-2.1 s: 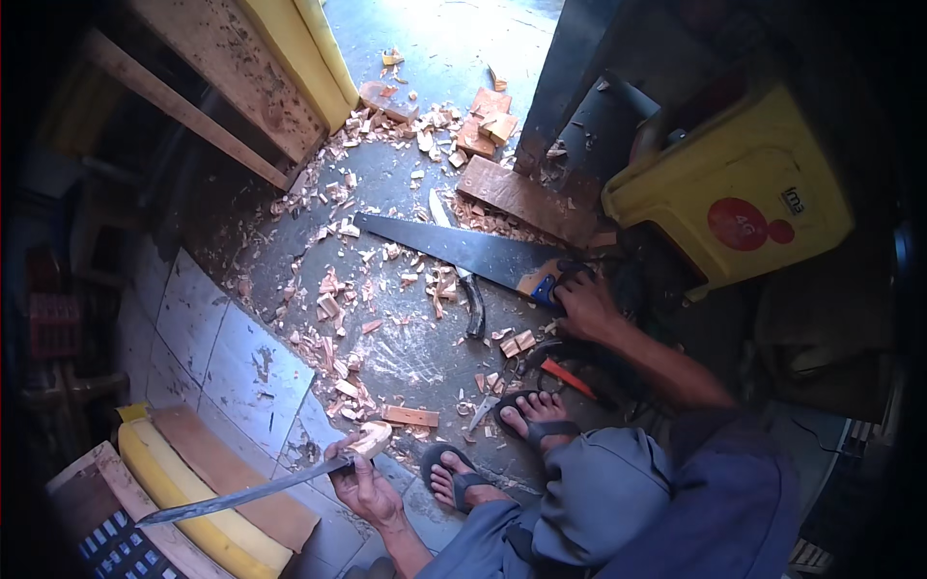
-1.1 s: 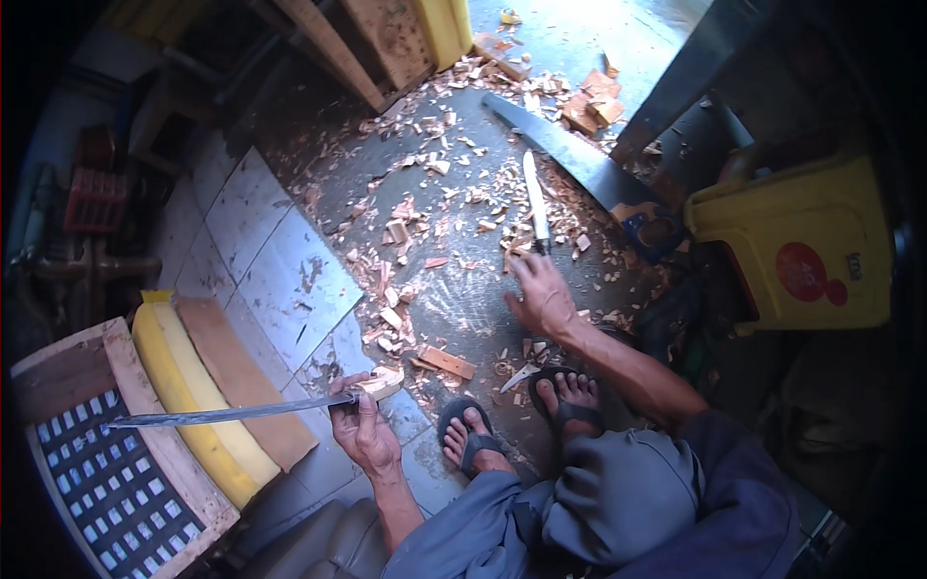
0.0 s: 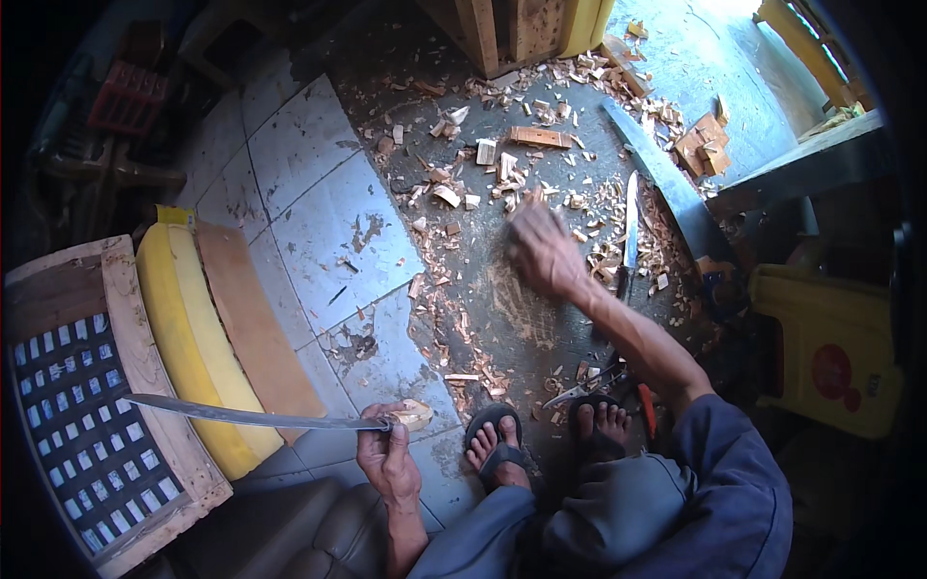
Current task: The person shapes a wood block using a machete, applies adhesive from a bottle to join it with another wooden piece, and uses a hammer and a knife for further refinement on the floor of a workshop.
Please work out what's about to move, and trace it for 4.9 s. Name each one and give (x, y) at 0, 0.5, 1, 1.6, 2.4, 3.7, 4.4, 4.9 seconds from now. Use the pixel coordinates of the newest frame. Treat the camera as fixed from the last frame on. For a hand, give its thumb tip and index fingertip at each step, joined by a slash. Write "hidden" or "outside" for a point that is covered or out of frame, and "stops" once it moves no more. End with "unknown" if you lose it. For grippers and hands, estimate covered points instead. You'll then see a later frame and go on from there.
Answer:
long machete with wooden handle: (275, 420) (285, 416) (284, 407) (284, 414) (297, 395) (430, 290) (620, 229) (627, 231)
left hand: (400, 427)/(382, 405) (410, 421)/(388, 397) (418, 419)/(398, 395) (423, 423)/(404, 401) (435, 415)/(416, 389) (506, 342)/(493, 316) (560, 307)/(554, 276) (566, 310)/(561, 277)
right hand: (514, 245)/(514, 214) (491, 284)/(492, 242) (535, 273)/(530, 241) (497, 258)/(483, 225) (502, 342)/(491, 308) (563, 354)/(556, 341) (585, 293)/(576, 275) (584, 307)/(576, 289)

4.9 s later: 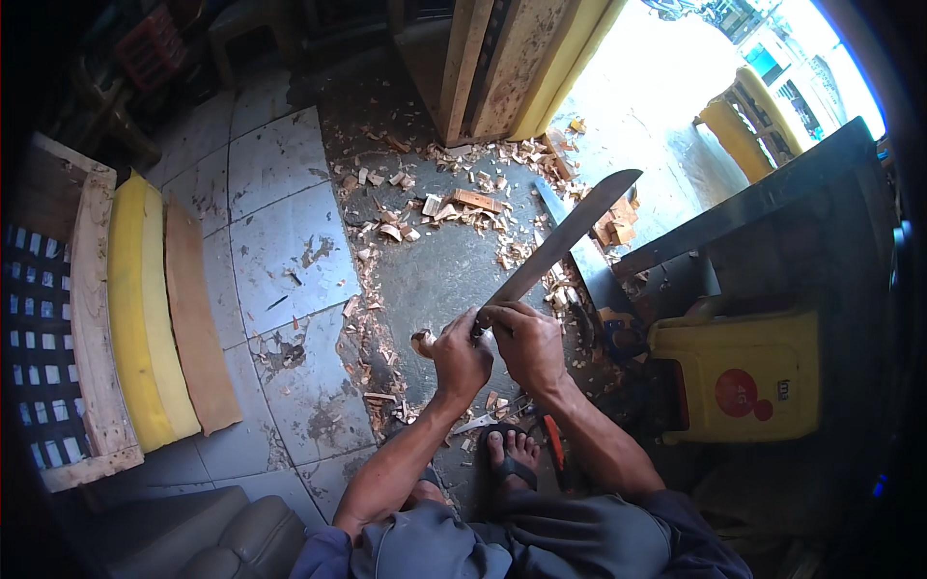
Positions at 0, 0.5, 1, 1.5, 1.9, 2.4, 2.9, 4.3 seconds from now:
long machete with wooden handle: (533, 269) (461, 273) (393, 300) (379, 302) (385, 238) (385, 238) (387, 251) (358, 333)
claw hammer with orange handle: (555, 440) (555, 440) (555, 440) (560, 446) (555, 400) (517, 389) (519, 388) (517, 400)
left hand: (478, 336)/(476, 308) (491, 348)/(482, 320) (488, 355)/(480, 324) (447, 354)/(441, 325) (454, 344)/(448, 311) (458, 353)/(451, 323) (453, 359)/(447, 330) (446, 386)/(442, 351)
right hand: (495, 323)/(489, 309) (508, 329)/(501, 314) (495, 344)/(483, 326) (550, 423)/(557, 417) (540, 401)/(537, 404) (510, 374)/(500, 403) (508, 379)/(502, 410) (507, 392)/(496, 424)

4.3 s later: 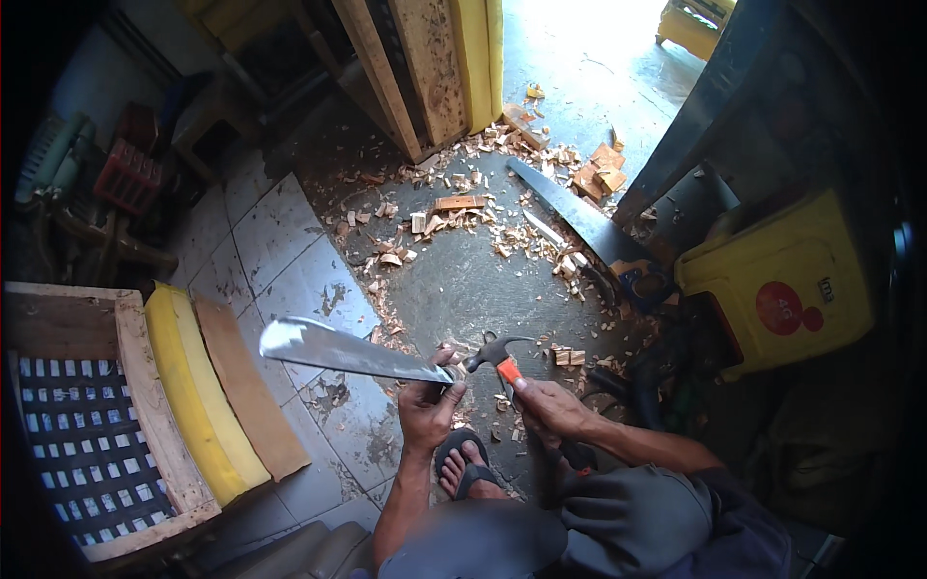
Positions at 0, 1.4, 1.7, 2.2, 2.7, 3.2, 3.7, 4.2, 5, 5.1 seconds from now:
long machete with wooden handle: (369, 360) (377, 356) (413, 322) (393, 334) (363, 354) (390, 334) (407, 332) (436, 306) (384, 331) (385, 328)
claw hammer with orange handle: (520, 385) (574, 321) stops
metal snips: (477, 395) (477, 395) (477, 395) (497, 395) (507, 330) (505, 322) stops
left hand: (463, 387)/(450, 355) (440, 394)/(425, 369) (451, 384)/(436, 359) (454, 388)/(439, 363) (457, 388)/(442, 361) (457, 388)/(443, 364) (458, 390)/(444, 366) (442, 381)/(431, 368) (392, 386)/(381, 384) (395, 386)/(382, 382)
right hand: (522, 378)/(524, 411) (503, 364)/(504, 358) (493, 371)/(485, 359) (523, 378)/(510, 367) (548, 339)/(550, 331) (560, 399)/(554, 389) (529, 408)/(535, 400) (562, 357)/(565, 350) (475, 213)/(481, 213) (478, 222)/(484, 227)

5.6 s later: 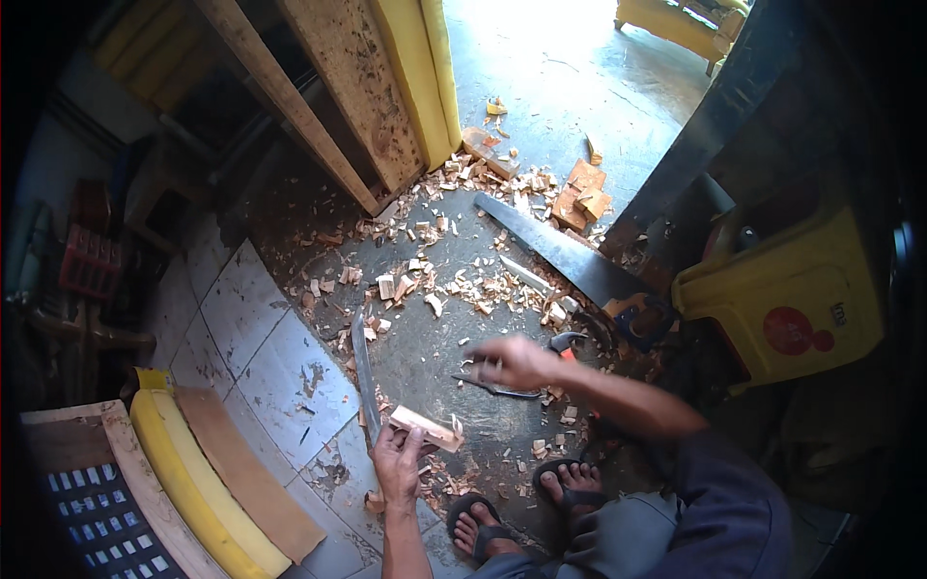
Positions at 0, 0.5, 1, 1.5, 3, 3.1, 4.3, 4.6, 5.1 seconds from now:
knife with curved black handle: (552, 292) (552, 292) (552, 292) (552, 292) (547, 314) (546, 323) (472, 384) (475, 403) (467, 382)
small narrow wood piece: (424, 427) (399, 499) (398, 481) (409, 463) (441, 423) (438, 426) (472, 404) stops
flat orange-brown wood block: (578, 194) (585, 203) (444, 270) (462, 406) (467, 411) (465, 416) (473, 392) (461, 397) (461, 397)
left hand: (419, 429)/(410, 415) (395, 504)/(382, 494) (395, 487)/(386, 478) (394, 466)/(391, 455) (444, 442)/(428, 403) (443, 446)/(425, 408) (464, 412)/(449, 394) (469, 418)/(460, 413) (477, 420)/(474, 414)
right hand: (477, 372)/(467, 352) (580, 176)/(605, 162) (469, 291)/(443, 249) (525, 407)/(522, 373) (569, 352)/(577, 340) (560, 367)/(568, 356) (499, 421)/(506, 410) stops

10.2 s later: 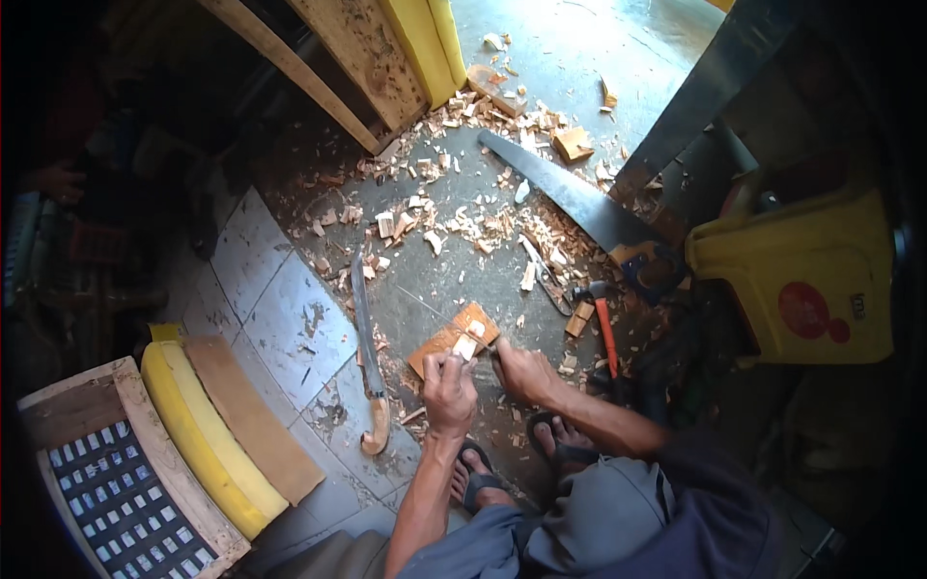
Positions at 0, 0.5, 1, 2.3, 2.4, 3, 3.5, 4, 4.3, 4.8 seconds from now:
knife with curved black handle: (456, 327) (467, 331) (492, 352) (496, 333) (492, 350) (510, 340) (505, 305) (465, 312) (454, 313) (469, 339)
small narrow wood piece: (465, 346) (461, 348) (467, 343) (465, 334) (467, 349) (461, 352) (460, 354) (473, 326) (471, 324) (462, 348)
left hand: (472, 368)/(464, 362) (467, 360)/(458, 352) (470, 361)/(463, 356) (470, 352)/(462, 351) (471, 362)/(463, 361) (462, 372)/(449, 369) (475, 362)/(461, 353) (484, 328)/(474, 324) (480, 331)/(474, 326) (457, 353)/(460, 360)
right hand: (500, 357)/(508, 347) (509, 369)/(519, 360) (520, 376)/(532, 366) (528, 375)/(540, 363) (530, 382)/(543, 372) (537, 374)/(553, 368) (526, 360)/(539, 354) (497, 363)/(509, 346) (489, 363)/(498, 344) (501, 373)/(512, 360)

